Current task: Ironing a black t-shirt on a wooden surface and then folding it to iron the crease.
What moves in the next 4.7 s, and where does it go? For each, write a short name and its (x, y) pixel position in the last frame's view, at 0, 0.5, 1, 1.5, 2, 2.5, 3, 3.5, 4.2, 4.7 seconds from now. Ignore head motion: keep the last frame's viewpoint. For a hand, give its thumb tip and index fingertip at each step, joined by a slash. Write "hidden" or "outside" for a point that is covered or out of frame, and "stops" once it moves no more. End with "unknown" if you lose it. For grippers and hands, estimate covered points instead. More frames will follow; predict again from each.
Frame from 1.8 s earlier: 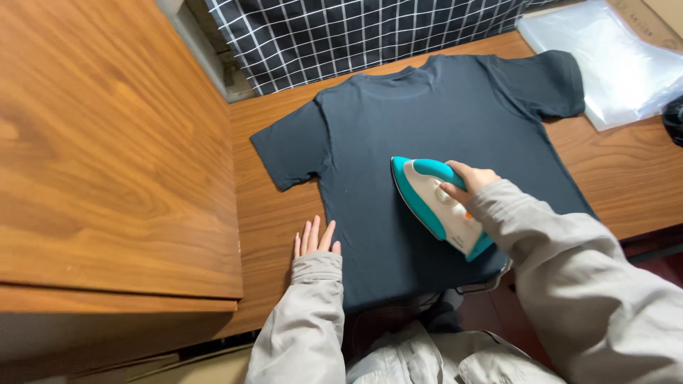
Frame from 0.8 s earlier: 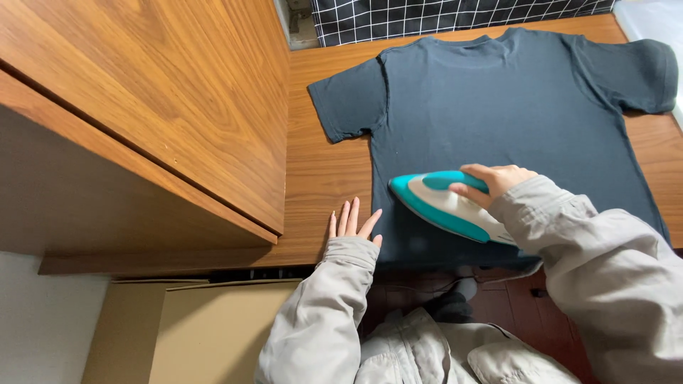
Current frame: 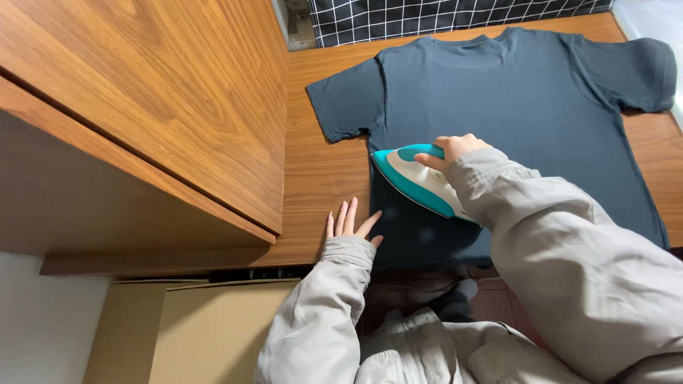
teal and white iron: (422, 180) (430, 193) (423, 182) (422, 176) (445, 218) (438, 198) (451, 228) (456, 235) (465, 235) (540, 229)
left hand: (382, 238)/(378, 210) (381, 239)/(379, 211) (382, 240)/(377, 209) (382, 241)/(375, 203) (382, 240)/(374, 205) (380, 240)/(377, 205) (380, 238)/(377, 207) (378, 237)/(377, 207) (381, 222)/(373, 211) (380, 209)/(371, 215)
right hand: (418, 159)/(436, 155) (427, 176)/(444, 170) (420, 163)/(439, 159) (419, 154)/(439, 153) (449, 211)/(461, 196) (441, 188)/(453, 174) (457, 220)/(467, 205) (462, 231)/(468, 208) (480, 236)/(488, 220) (561, 221)/(562, 233)

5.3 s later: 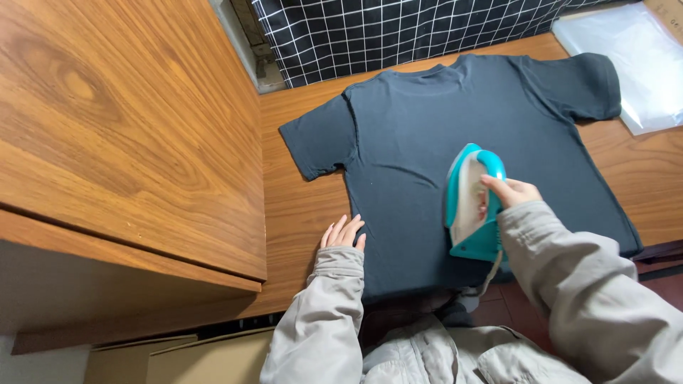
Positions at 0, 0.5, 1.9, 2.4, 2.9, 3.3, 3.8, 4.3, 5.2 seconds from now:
teal and white iron: (476, 205) (436, 198) (390, 205) (388, 209) (409, 207) (505, 195) (573, 214) (426, 245) (541, 234)
right hand: (479, 179)/(486, 190) (439, 177)/(451, 190) (385, 181)/(393, 194) (382, 190)/(390, 199) (407, 186)/(410, 186) (518, 165)/(521, 176) (596, 188)/(588, 198) (426, 239)/(426, 223) (567, 210)/(565, 224)

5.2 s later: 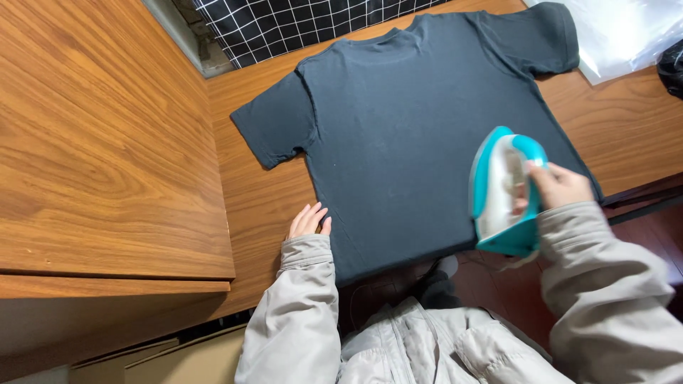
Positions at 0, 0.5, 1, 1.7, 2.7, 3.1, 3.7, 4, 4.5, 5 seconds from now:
teal and white iron: (506, 194) (389, 222) (512, 187) (407, 217) (465, 173) (368, 158) (391, 168) (464, 148) (508, 132) (475, 87)
left hand: (328, 218)/(325, 209) (330, 219)/(333, 207) (324, 219)/(327, 201) (326, 220)/(323, 195) (318, 196)/(302, 175) (312, 182)/(283, 162) (317, 187)/(300, 164) (314, 191)/(309, 172) (321, 188)/(310, 170) (358, 112)/(333, 101)
right hand: (529, 167)/(528, 181) (392, 212)/(392, 193) (533, 161)/(539, 156) (405, 211)/(404, 191) (478, 150)/(476, 158) (368, 141)/(365, 125) (393, 161)/(390, 143) (474, 130)/(481, 150) (516, 109)/(517, 110) (479, 64)/(480, 53)

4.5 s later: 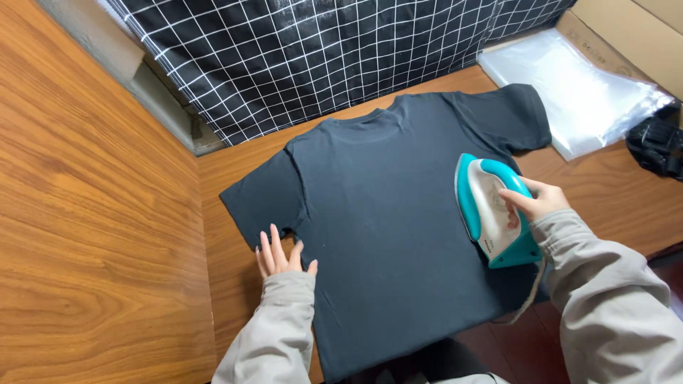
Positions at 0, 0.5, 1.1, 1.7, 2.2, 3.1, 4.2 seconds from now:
teal and white iron: (496, 211) (460, 164) (445, 129) (450, 135) (439, 128) (423, 145) (434, 118)
left hand: (314, 265)/(303, 247) (349, 181)/(325, 170) (334, 165)/(309, 154) (333, 161)/(307, 151) stops
right hand: (502, 191)/(503, 190) (462, 145)/(463, 132) (445, 107)/(450, 104) (445, 116)/(452, 104) (436, 107)/(441, 99) (428, 134)/(426, 120) (435, 95)/(440, 86)

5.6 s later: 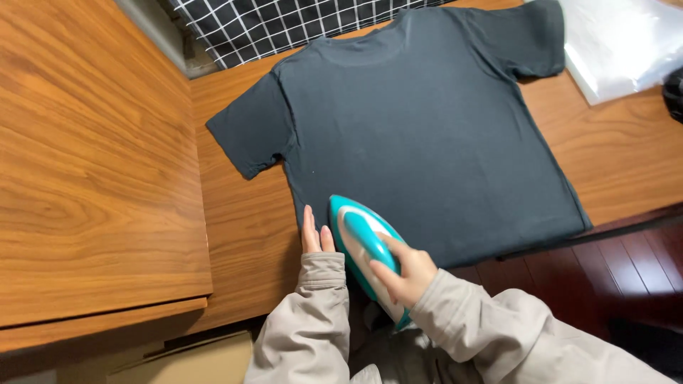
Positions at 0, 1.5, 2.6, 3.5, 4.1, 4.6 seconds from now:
teal and white iron: (368, 254) (515, 262) outside outside (674, 121) (674, 121)
left hand: (324, 229)/(305, 208) (403, 214)/(366, 190) (411, 218)/(381, 192) (416, 220)/(387, 191) (307, 243)/(294, 228) (298, 242)/(292, 235)
right hand: (374, 267)/(374, 233) (513, 266)/(501, 237) (679, 108)/outside (654, 151)/outside (552, 179)/(572, 165) (543, 180)/(553, 182)

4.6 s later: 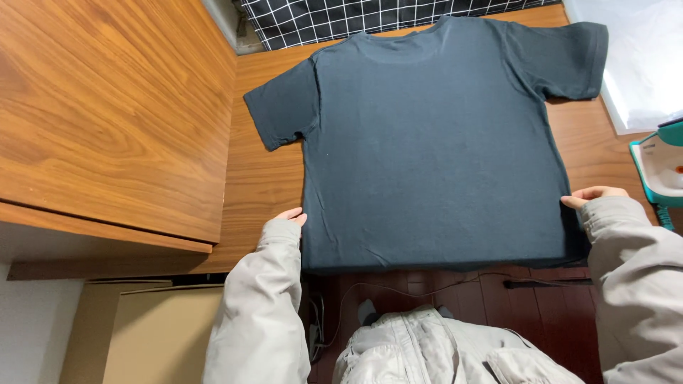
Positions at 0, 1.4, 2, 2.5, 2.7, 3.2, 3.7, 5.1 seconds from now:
teal and white iron: (662, 165) (662, 165) (662, 165) (662, 165) (662, 165) (662, 165) outside (416, 243)
left hand: (306, 215)/(302, 208) (297, 170)/(295, 168) (303, 157)/(294, 139) (335, 163)/(312, 136) (385, 191)/(366, 152) (399, 241)/(388, 183) (396, 249)/(367, 189) (327, 251)/(291, 221)
right hand: (560, 199)/(570, 202) (594, 144)/(606, 150) (559, 146)/(561, 156) (629, 182)/(617, 202) (596, 203)/(595, 206) (651, 205)/outside outside (431, 256)/(431, 230)

